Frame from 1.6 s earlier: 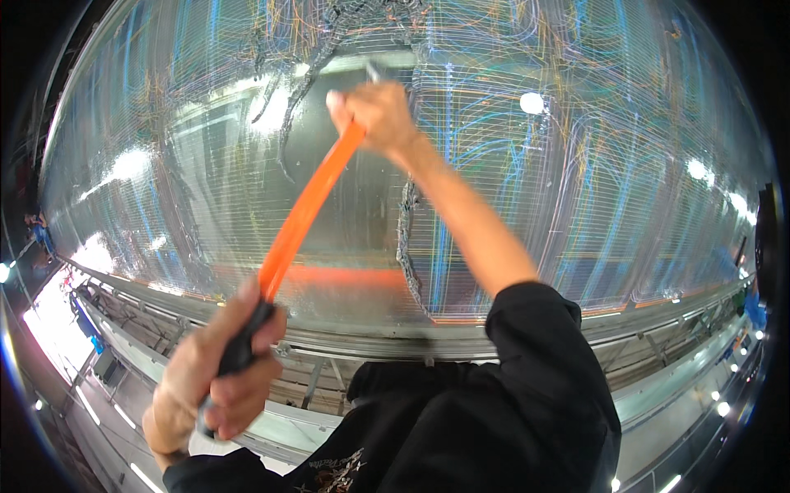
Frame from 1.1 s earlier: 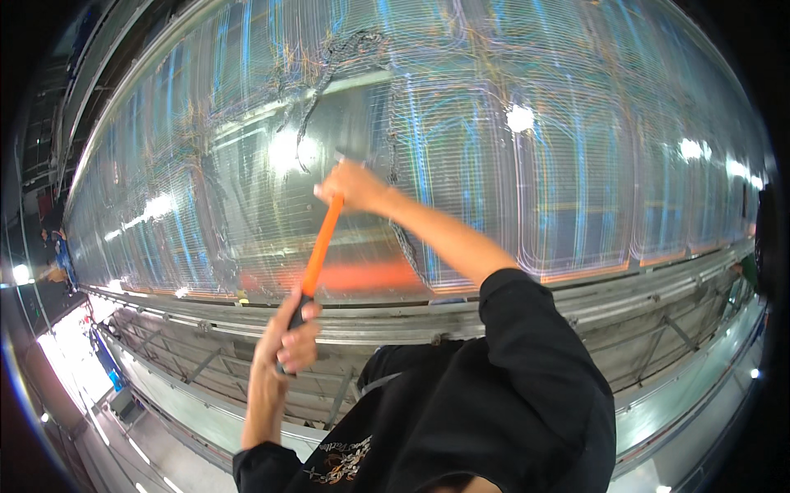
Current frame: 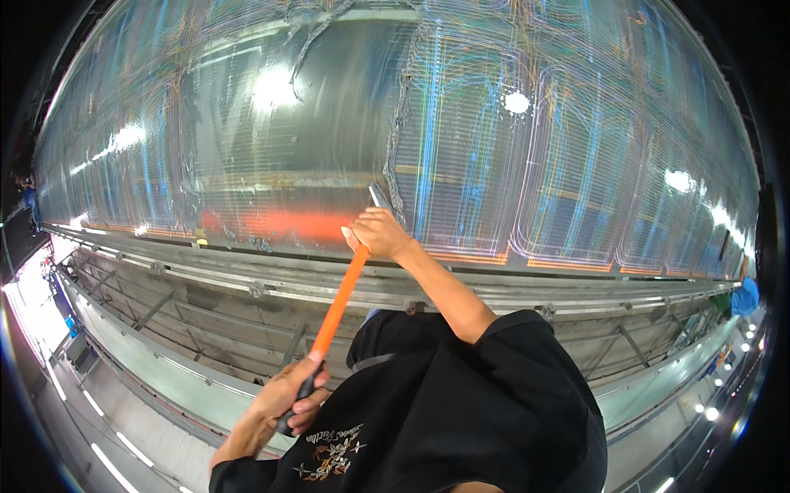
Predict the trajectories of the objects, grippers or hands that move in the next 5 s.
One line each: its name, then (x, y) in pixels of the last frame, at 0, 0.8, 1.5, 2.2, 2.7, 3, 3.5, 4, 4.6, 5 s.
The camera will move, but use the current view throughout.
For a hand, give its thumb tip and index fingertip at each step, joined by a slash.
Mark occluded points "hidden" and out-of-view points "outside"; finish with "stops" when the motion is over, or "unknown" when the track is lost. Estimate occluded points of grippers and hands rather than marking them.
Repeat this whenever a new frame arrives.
orange long-handled scraper with black grip: (337, 311) (342, 102) (386, 357) (323, 263) (346, 64) (325, 243) (378, 352) (348, 293) outside (229, 83)
left hand: (315, 349)/(318, 385) (314, 113)/(321, 140) (369, 389)/(374, 407) (295, 298)/(296, 346) (318, 72)/(324, 97) (298, 283)/(309, 314) (360, 384)/(366, 405) (321, 336)/(325, 370) outside (237, 117)/(249, 145)
right hand: (346, 231)/(362, 238) (351, 39)/(373, 53) (389, 301)/(407, 296) (335, 183)/(351, 190) (367, 6)/(389, 22) (328, 169)/(353, 174) (379, 284)/(396, 288) (353, 218)/(373, 226) outside (464, 214)/(469, 200)

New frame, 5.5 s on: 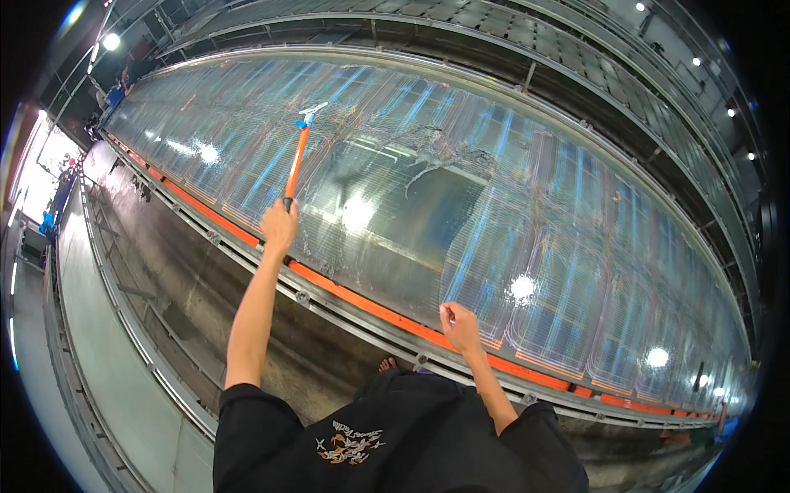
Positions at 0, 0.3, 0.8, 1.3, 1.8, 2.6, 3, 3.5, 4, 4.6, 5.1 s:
orange long-handled scraper with black grip: (296, 165) (294, 214) (324, 200) (279, 196) (417, 285) (373, 367) (374, 368) (384, 335) (428, 210) (380, 279) (382, 341)
left hand: (296, 202)/(282, 209) (296, 242)/(283, 240) (330, 249)/(321, 246) (293, 219)/(299, 228) (371, 315)/(371, 330) (333, 388)/(326, 404) (330, 381)/(329, 405) (344, 344)/(336, 364) (398, 197)/(397, 201) (342, 283)/(339, 298) (342, 351)/(335, 372)
right hand: (443, 308)/(445, 308) (448, 336)/(449, 336) (454, 352)/(456, 353) (453, 354)/(454, 355) (443, 326)/(459, 308) (393, 351)/(405, 353) (399, 339)/(413, 347) (402, 313)/(414, 320) (441, 205)/(449, 215) (396, 258)/(407, 271) (399, 314)/(410, 324)

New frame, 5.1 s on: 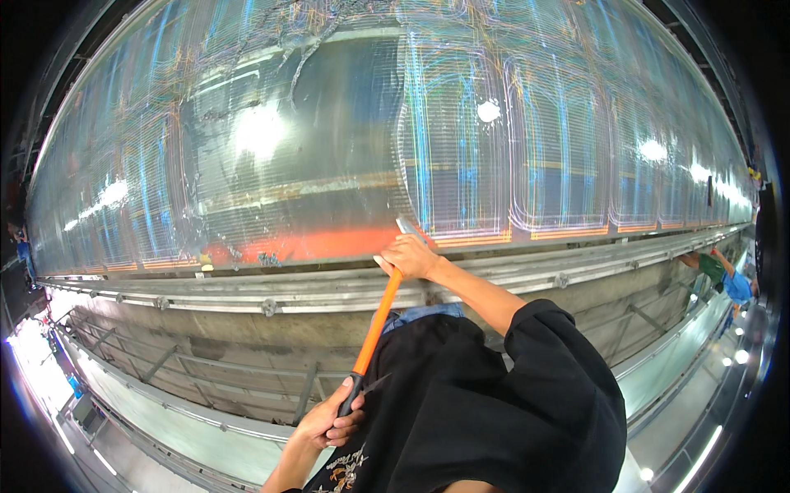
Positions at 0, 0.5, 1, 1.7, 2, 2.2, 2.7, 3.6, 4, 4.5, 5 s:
orange long-handled scraper with black grip: (378, 323) (342, 98) (331, 170) (339, 280) (337, 123) (337, 67) (326, 290) (360, 264) (349, 121) (324, 230) (363, 310)
left hand: (346, 379)/(354, 408) (288, 118)/(286, 138) (287, 213)/(296, 238) (300, 338)/(306, 373) (285, 151)/(285, 177) (295, 73)/(295, 80) (287, 344)/(295, 376) (309, 328)/(302, 382) (298, 135)/(284, 176) (286, 281)/(295, 310) (337, 361)/(341, 392)
right hand: (378, 262)/(396, 264) (359, 65)/(375, 73) (338, 114)/(359, 125) (346, 219)/(365, 227) (352, 80)/(369, 90) (353, 29)/(371, 40) (333, 228)/(353, 234) (370, 215)/(389, 218) (366, 86)/(387, 97) (332, 170)/(349, 176) (364, 238)/(384, 243)

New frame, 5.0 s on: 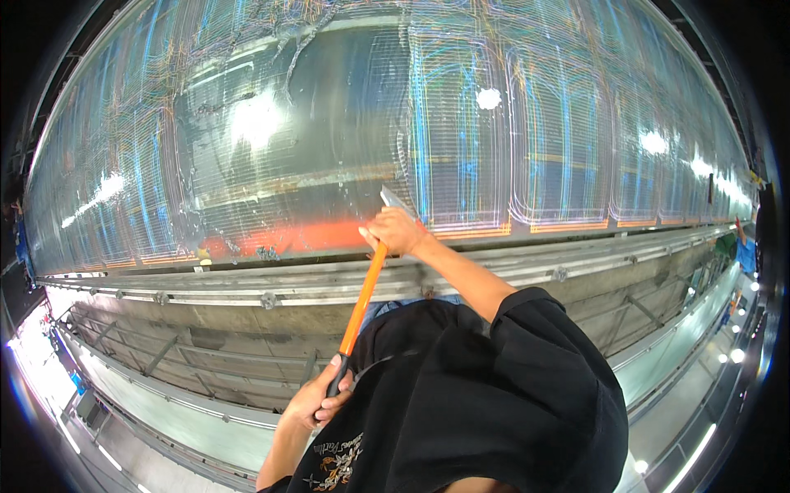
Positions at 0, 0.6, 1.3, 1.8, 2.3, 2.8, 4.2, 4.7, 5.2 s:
orange long-handled scraper with black grip: (362, 306) (339, 57) (378, 336) (373, 280) (362, 75) (344, 237) (333, 54) (368, 308) (408, 337)
left hand: (337, 357)/(341, 387) (307, 66)/(309, 76) (353, 383)/(358, 412) (343, 334)/(339, 381) (324, 75)/(327, 103) (316, 290)/(329, 325) (312, 51)/(327, 49) (345, 360)/(359, 391) (391, 381)/(397, 412)
right hand: (363, 232)/(382, 237) (359, 15)/(377, 28) (382, 271)/(397, 276) (378, 217)/(396, 224) (375, 34)/(393, 49) (338, 171)/(358, 176) (351, 20)/(364, 26) (361, 237)/(380, 240) (404, 260)/(418, 264)

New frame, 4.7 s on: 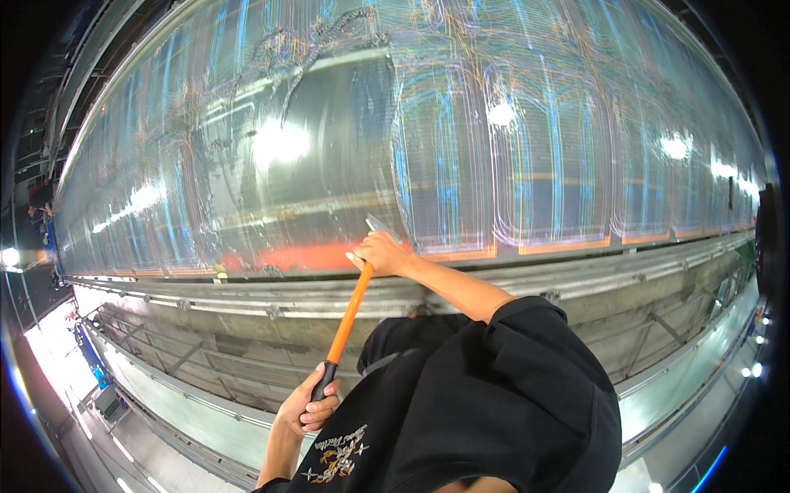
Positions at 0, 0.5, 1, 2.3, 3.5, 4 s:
orange long-handled scraper with black grip: (348, 320) (385, 350) (331, 213) (386, 346) (330, 225) (385, 342)
left hand: (319, 363)/(327, 391) (360, 387)/(364, 416) (288, 236)/(279, 278) (359, 387)/(363, 415) (292, 269)/(293, 294) (359, 386)/(351, 411)
right hand: (351, 257)/(369, 260) (391, 279)/(405, 283) (354, 162)/(368, 170) (392, 284)/(408, 287) (340, 177)/(358, 182) (389, 288)/(405, 291)

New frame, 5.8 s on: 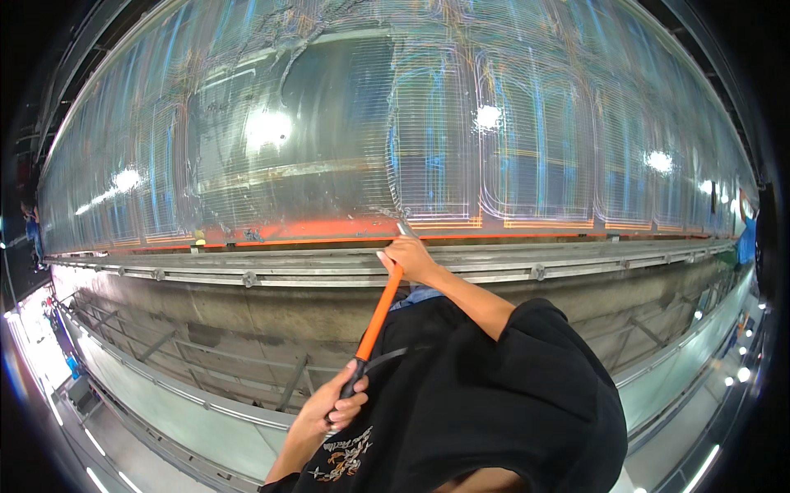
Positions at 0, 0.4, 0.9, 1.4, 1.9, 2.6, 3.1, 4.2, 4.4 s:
orange long-handled scraper with black grip: (378, 318) (351, 256) (331, 58) (312, 225) (365, 311) (331, 71) (316, 175) (327, 144) (339, 72)
left hand: (348, 361)/(354, 390) (321, 293)/(320, 330) (301, 53)/(301, 51) (279, 261)/(283, 285) (337, 350)/(339, 380) (283, 77)/(279, 83) (281, 205)/(280, 225) (286, 155)/(274, 183) (308, 64)/(303, 74)
right hand: (376, 256)/(392, 263) (359, 202)/(373, 209) (354, 28)/(370, 40) (322, 176)/(338, 178) (373, 249)/(389, 254) (350, 48)/(365, 57) (334, 133)/(347, 135) (346, 109)/(362, 118) (358, 43)/(375, 54)

